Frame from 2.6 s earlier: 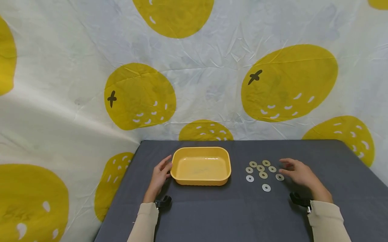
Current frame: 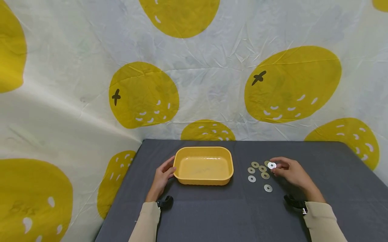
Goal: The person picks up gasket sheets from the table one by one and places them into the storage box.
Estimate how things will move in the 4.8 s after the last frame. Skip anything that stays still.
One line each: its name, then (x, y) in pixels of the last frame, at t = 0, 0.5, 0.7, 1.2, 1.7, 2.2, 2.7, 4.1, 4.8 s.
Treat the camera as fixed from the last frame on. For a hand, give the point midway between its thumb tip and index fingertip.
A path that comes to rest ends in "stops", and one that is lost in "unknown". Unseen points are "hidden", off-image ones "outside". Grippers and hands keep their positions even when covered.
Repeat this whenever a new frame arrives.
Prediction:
round metal washer: (272, 165) (260, 159) (252, 158) (234, 153) (216, 152) (204, 154) (195, 157) (190, 162) (190, 162)
right hand: (275, 167) (263, 160) (256, 159) (238, 153) (221, 152) (208, 154) (200, 157) (201, 158) (260, 155)

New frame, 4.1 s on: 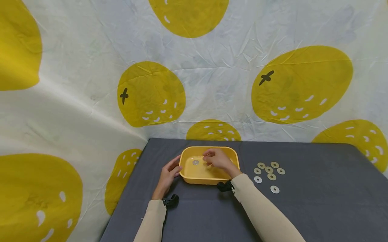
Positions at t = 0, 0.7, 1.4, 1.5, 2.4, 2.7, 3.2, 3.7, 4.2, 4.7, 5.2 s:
round metal washer: (281, 171) (281, 171) (281, 171) (281, 171) (281, 170) (281, 170) (281, 170) (282, 167) (275, 164) (266, 159) (256, 157)
right hand: (207, 158) (267, 155) (288, 169) (288, 169) (288, 172) (288, 171) (287, 170) (287, 168) (281, 166) (272, 160) (263, 157)

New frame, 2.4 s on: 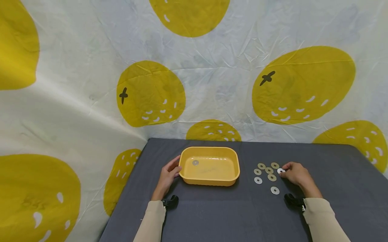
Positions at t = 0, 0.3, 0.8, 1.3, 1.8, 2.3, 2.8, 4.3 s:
round metal washer: (281, 171) (282, 171) (282, 172) (282, 169) (276, 165) (267, 160) (257, 158) (216, 149)
right hand: (288, 173) (288, 172) (287, 172) (288, 170) (282, 167) (272, 161) (263, 158) (221, 149)

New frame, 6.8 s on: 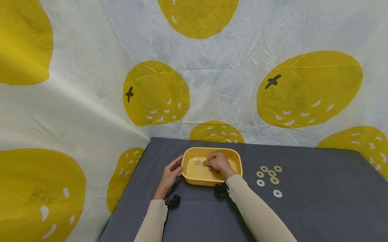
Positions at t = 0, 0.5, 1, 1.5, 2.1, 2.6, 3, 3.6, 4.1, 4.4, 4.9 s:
right hand: (210, 163) (211, 162) (219, 151) (264, 154) (285, 164) stops

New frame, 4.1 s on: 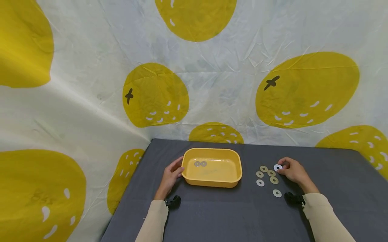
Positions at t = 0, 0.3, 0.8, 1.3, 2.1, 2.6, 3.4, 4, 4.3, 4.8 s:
round metal washer: (278, 167) (278, 168) (278, 165) (274, 160) (263, 154) (255, 151) (236, 152) (226, 151) (222, 152) (214, 154)
right hand: (284, 169) (283, 168) (283, 167) (277, 162) (266, 155) (257, 152) (241, 153) (231, 152) (226, 153) (219, 155)

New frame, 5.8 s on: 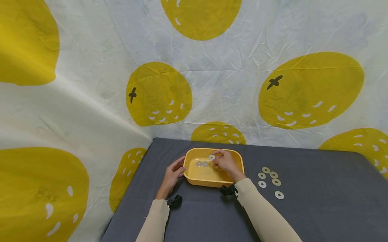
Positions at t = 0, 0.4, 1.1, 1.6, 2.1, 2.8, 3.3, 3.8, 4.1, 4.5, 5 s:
round metal washer: (273, 175) (273, 175) (273, 175) (273, 175) (273, 175) (273, 175) (274, 175) (273, 173) (273, 173) (271, 170) (264, 166)
right hand: (216, 159) (217, 161) (219, 163) (220, 154) (256, 153) (279, 173) (280, 175) (279, 174) (276, 172) (273, 170) (266, 166)

